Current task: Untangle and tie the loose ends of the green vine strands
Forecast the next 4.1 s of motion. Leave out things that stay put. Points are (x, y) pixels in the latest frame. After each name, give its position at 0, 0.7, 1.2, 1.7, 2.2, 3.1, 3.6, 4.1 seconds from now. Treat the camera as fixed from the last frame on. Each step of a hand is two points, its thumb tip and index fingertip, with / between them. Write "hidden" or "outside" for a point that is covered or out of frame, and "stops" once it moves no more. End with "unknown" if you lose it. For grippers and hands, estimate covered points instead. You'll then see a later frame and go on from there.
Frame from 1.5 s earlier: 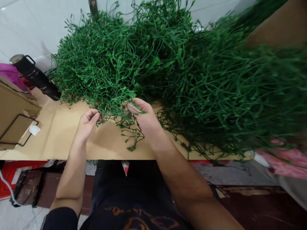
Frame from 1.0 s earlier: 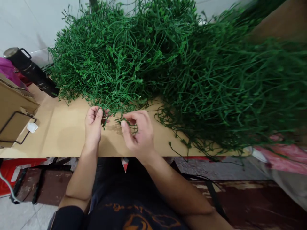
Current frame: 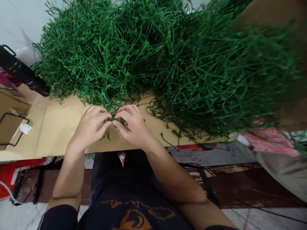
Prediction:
tangled bunch of green vine strands: (112, 121) (110, 123) (110, 120) (110, 120) (114, 121) (112, 124) (113, 123) (118, 120)
single green vine strand: hidden hidden hidden (133, 116) (136, 123) (170, 114) hidden hidden
left hand: (112, 123)/(113, 119) (106, 117)/(108, 116) (104, 112)/(107, 113) (104, 113)/(103, 119) (103, 114)/(105, 116) (90, 109)/(94, 113) (88, 106)/(92, 109) (110, 116)/(110, 105)
right hand: (114, 122)/(115, 122) (114, 119)/(115, 124) (117, 117)/(118, 125) (117, 118)/(115, 128) (126, 106)/(133, 108) (150, 102)/(150, 114) (142, 112)/(137, 111) (128, 113)/(127, 115)

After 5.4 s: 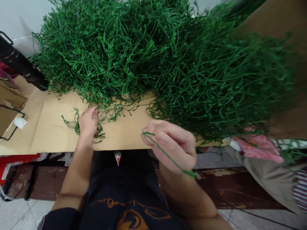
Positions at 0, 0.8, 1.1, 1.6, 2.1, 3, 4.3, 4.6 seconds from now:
tangled bunch of green vine strands: (89, 126) (100, 123) (100, 124) (101, 124) (101, 125) (95, 128) (92, 129) (96, 129)
single green vine strand: hidden hidden hidden hidden (121, 117) (123, 136) (170, 106) hidden
left hand: (98, 111)/(102, 112) (107, 115)/(108, 114) (108, 117)/(109, 115) (110, 115)/(110, 115) (109, 116)/(111, 116) (103, 107)/(99, 119) (88, 106)/(95, 114) (102, 113)/(102, 110)
right hand: (152, 130)/(153, 145) (113, 117)/(114, 113) (119, 113)/(121, 118) (121, 112)/(122, 115) (117, 116)/(116, 116) (114, 143)/(119, 151) (143, 122)/(144, 131) unknown

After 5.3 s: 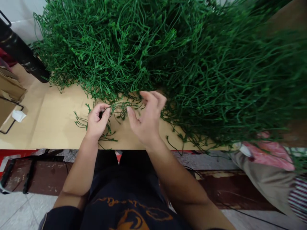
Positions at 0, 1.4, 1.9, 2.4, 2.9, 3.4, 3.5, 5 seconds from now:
tangled bunch of green vine strands: (102, 124) (105, 125) (106, 125) (107, 124) (106, 125) (94, 126) (97, 128) (101, 126)
single green vine strand: hidden hidden hidden (119, 114) (119, 117) (103, 155) (123, 126) hidden
left hand: (110, 110)/(110, 108) (114, 111)/(111, 113) (114, 111)/(112, 113) (116, 111)/(113, 113) (115, 110)/(112, 114) (93, 100)/(93, 107) (100, 103)/(99, 108) (105, 105)/(110, 102)
right hand: (127, 109)/(134, 99) (120, 115)/(118, 113) (119, 117)/(117, 115) (117, 116)/(117, 112) (119, 118)/(117, 121) (112, 149)/(111, 155) (129, 126)/(128, 131) unknown

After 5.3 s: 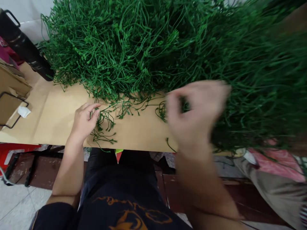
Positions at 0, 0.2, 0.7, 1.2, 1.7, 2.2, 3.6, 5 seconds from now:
tangled bunch of green vine strands: (102, 125) (103, 126) (106, 130) (109, 131) (110, 132) (117, 131) (115, 130) (117, 120)
single green vine strand: hidden hidden hidden hidden (114, 122) (123, 126) (125, 119) hidden
left hand: (100, 110)/(102, 105) (100, 117)/(102, 112) (103, 116)/(104, 115) (110, 115)/(111, 118) (111, 115)/(111, 121) (116, 117)/(115, 122) (119, 117)/(119, 120) unknown
right hand: (147, 109)/(146, 106) (111, 119)/(109, 114) (108, 116)/(112, 117) (115, 116)/(121, 122) (115, 125)/(126, 132) (125, 129)/(129, 138) (126, 116)/(128, 125) (262, 75)/(285, 59)

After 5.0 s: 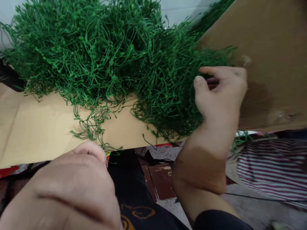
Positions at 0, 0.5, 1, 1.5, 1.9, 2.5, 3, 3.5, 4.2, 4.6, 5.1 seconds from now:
tangled bunch of green vine strands: (94, 127) (94, 127) (94, 127) (96, 130) (96, 130) (93, 135) (95, 141) (95, 141) (96, 142) (94, 144) (82, 168)
single green vine strand: hidden hidden hidden hidden hidden hidden hidden hidden (107, 136) (113, 140) (116, 139)
right hand: (192, 80)/(201, 69) (249, 38)/(243, 48) unknown

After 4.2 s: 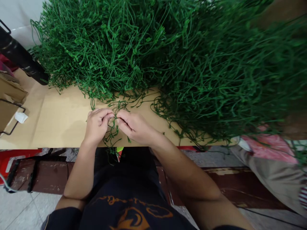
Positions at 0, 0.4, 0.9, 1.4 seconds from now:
tangled bunch of green vine strands: (112, 134) (110, 135) (99, 157) (101, 159)
single green vine strand: (123, 130) (130, 134) (133, 134) (132, 132)
left hand: (112, 113)/(115, 117) (119, 114)/(118, 120) (122, 119)/(114, 129) (124, 125)/(118, 134)
right hand: (118, 122)/(122, 125) (123, 123)/(128, 129) (124, 124)/(128, 126) (132, 125)/(138, 130)

